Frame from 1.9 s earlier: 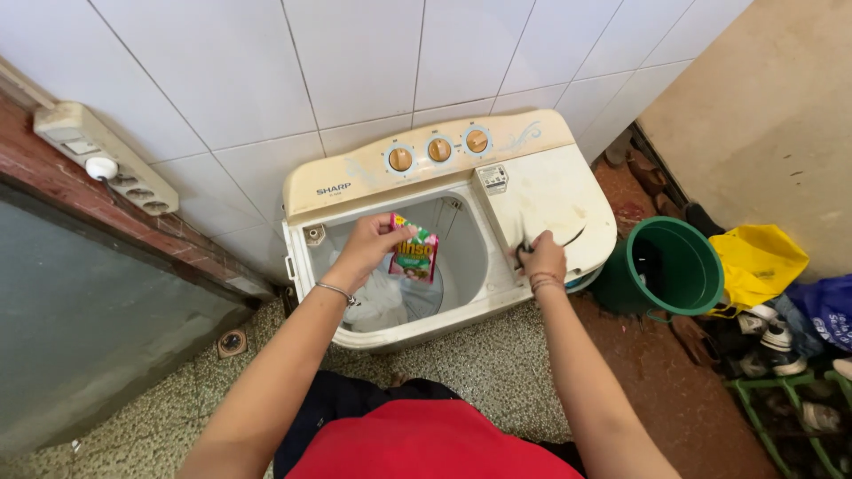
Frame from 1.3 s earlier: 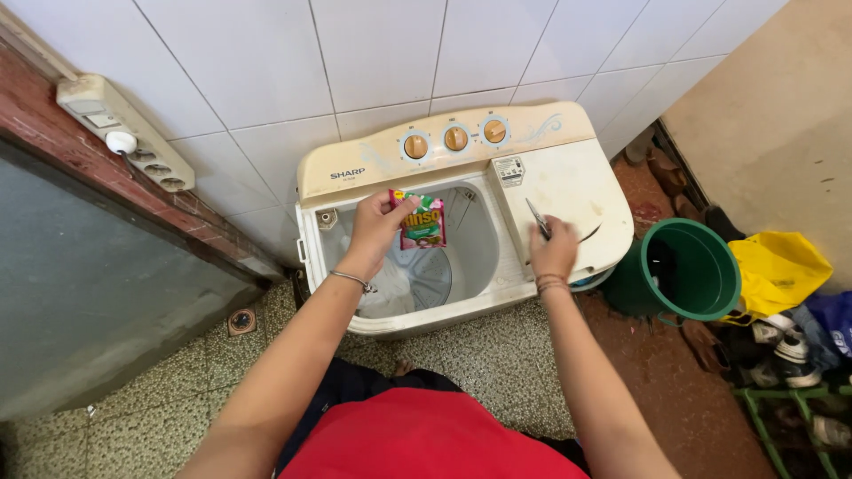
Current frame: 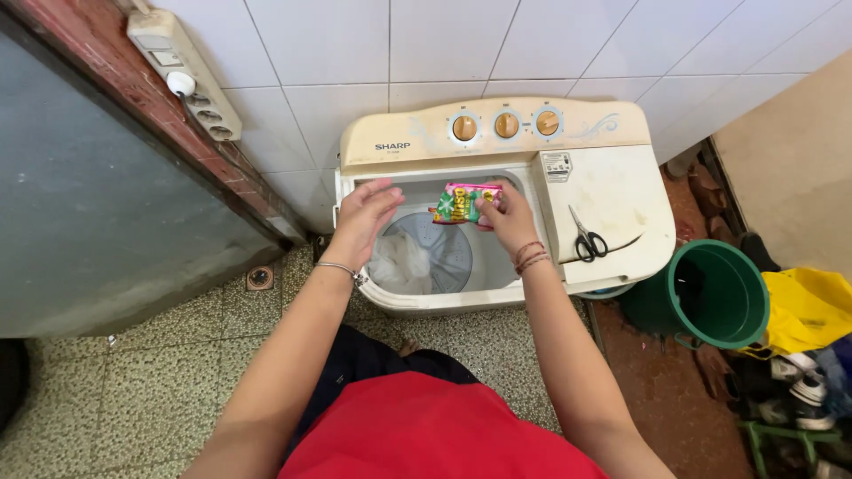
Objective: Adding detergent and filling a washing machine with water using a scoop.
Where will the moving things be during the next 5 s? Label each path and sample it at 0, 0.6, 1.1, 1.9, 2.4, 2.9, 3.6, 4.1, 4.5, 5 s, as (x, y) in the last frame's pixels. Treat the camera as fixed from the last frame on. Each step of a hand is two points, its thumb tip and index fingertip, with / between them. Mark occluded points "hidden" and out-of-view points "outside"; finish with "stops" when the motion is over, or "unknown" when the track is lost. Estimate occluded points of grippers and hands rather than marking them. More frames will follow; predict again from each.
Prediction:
pink and green detergent sachet: (466, 204) (460, 216) (457, 213) (445, 201) (443, 199) (427, 204) stops
left hand: (395, 195)/(393, 182) (449, 206)/(453, 182) (452, 211)/(453, 204) (437, 196)/(436, 192) (437, 194)/(436, 191) (423, 197)/(423, 190) (429, 186)/(430, 183) (430, 183)/(436, 178) stops
right hand: (477, 202)/(481, 192) (471, 209)/(476, 202) (504, 220)/(512, 202) (604, 252)/(591, 231) (587, 244)/(583, 230) (446, 205)/(442, 193) (433, 187)/(438, 185) (442, 190)/(442, 190) (436, 193)/(438, 189) (439, 187)/(443, 188)

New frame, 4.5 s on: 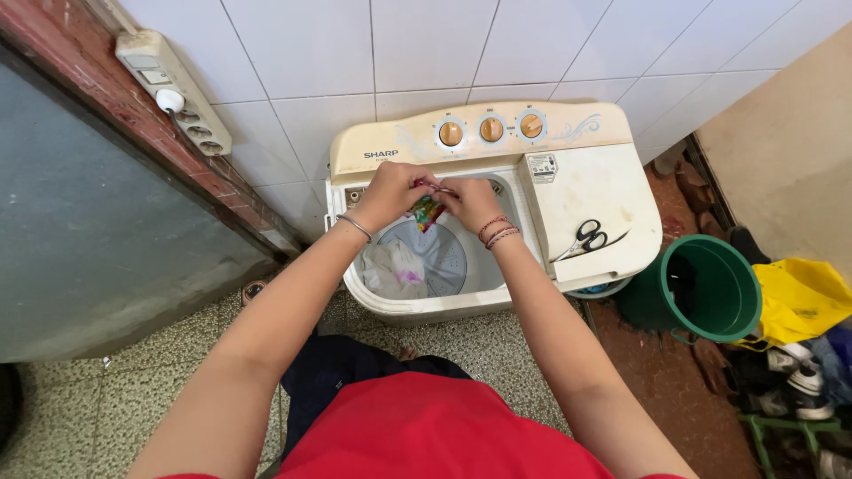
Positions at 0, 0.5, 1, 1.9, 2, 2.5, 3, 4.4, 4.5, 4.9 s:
pink and green detergent sachet: (427, 208) (429, 204) (433, 206) (435, 204) (436, 203) (439, 194) (442, 188) stops
right hand: (434, 198)/(436, 194) (437, 191)/(441, 193) (439, 195)/(445, 190) (445, 196)/(448, 189) (446, 197)/(449, 189) (443, 194)/(455, 186) (440, 197)/(453, 186) (438, 203)/(448, 183) (441, 203)/(450, 185) (439, 206)/(447, 190)

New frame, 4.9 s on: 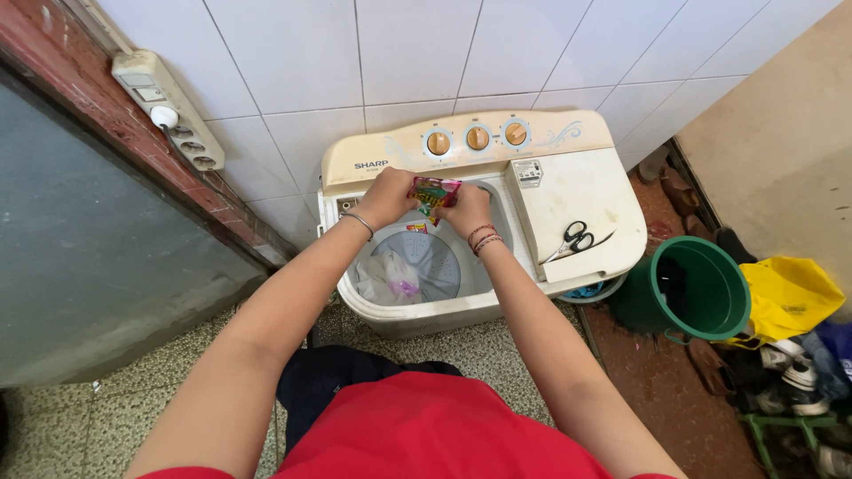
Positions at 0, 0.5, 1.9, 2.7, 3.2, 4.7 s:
pink and green detergent sachet: (434, 194) (439, 191) (414, 228) (414, 228) (414, 228) hidden
black-handled scissors: (571, 241) (571, 241) (571, 241) (570, 224) (475, 201) outside
left hand: (417, 206)/(414, 192) (417, 201)/(425, 189) (420, 231)/(421, 212) (391, 211)/(391, 195) (228, 188)/(229, 171) outside
right hand: (434, 213)/(440, 197) (435, 209)/(447, 196) (479, 254)/(481, 241) (573, 244)/(588, 240) (477, 220)/(494, 218) outside

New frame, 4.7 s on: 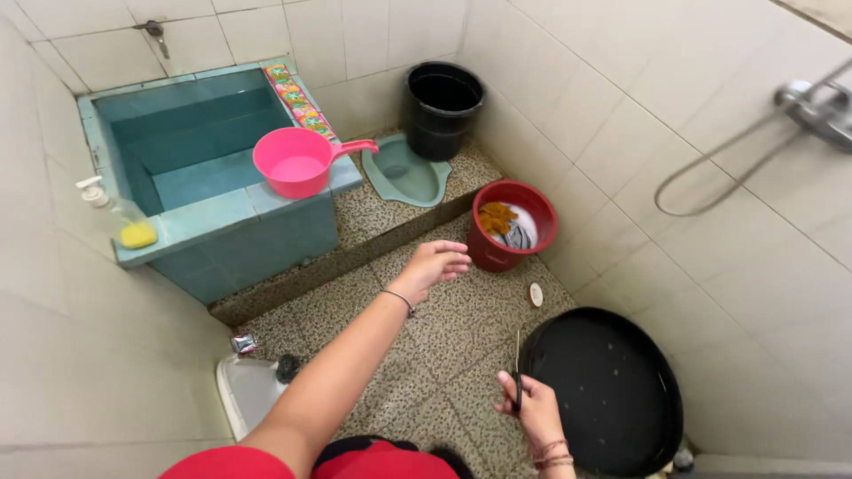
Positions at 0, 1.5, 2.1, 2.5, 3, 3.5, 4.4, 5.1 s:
black-handled scissors: (518, 379) (348, 137) (327, 123) (327, 115) stops
pink plastic water scoop: (296, 161) (296, 161) (296, 161) (319, 163) (277, 198) (249, 328) (246, 175) (230, 152)
left hand: (458, 253)/(464, 247) (297, 143)/(294, 144) (297, 159)/(292, 163) (287, 158)/(281, 162) (264, 299)/(251, 303) (282, 391)/(268, 404) (214, 233)/(205, 234) (236, 188)/(233, 191)
right hand: (503, 374)/(506, 395) (349, 154)/(354, 153) (327, 139)/(327, 134) (336, 161)/(344, 168) (305, 220)/(310, 223) (280, 307)/(290, 301) (282, 193)/(293, 200) (267, 175)/(269, 172)

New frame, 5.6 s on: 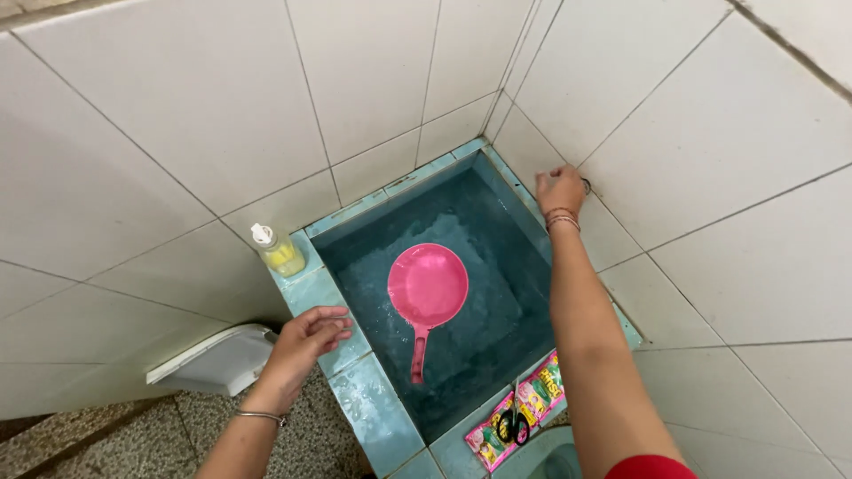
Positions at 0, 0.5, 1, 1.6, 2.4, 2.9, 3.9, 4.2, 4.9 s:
pink plastic water scoop: (427, 286) (427, 286) (433, 286) (418, 295) (74, 455) outside outside outside outside
left hand: (336, 324)/(346, 314) (330, 323)/(338, 311) (281, 352)/(290, 339) (165, 399)/(176, 378) outside outside outside outside outside
right hand: (539, 174)/(552, 175) (450, 284)/(468, 297) (443, 315)/(449, 323) (449, 316)/(450, 331) (182, 429)/(188, 442) outside outside outside outside

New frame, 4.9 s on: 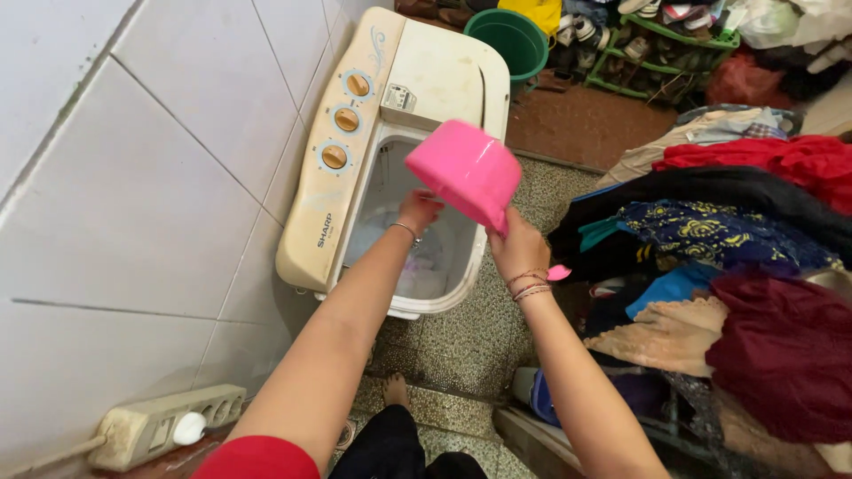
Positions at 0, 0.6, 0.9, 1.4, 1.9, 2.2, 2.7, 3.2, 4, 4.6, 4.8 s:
pink plastic water scoop: (465, 172) (523, 290) (497, 414) outside outside outside outside outside outside (437, 464) (395, 395)
left hand: (440, 198)/(435, 195) (448, 288)/(446, 276) outside/(452, 427) outside outside outside outside outside outside outside (395, 420)/(393, 409)
right hand: (489, 229)/(503, 221) (516, 335)/(510, 350) (515, 442)/(504, 460) outside outside outside outside outside outside outside (441, 454)/outside

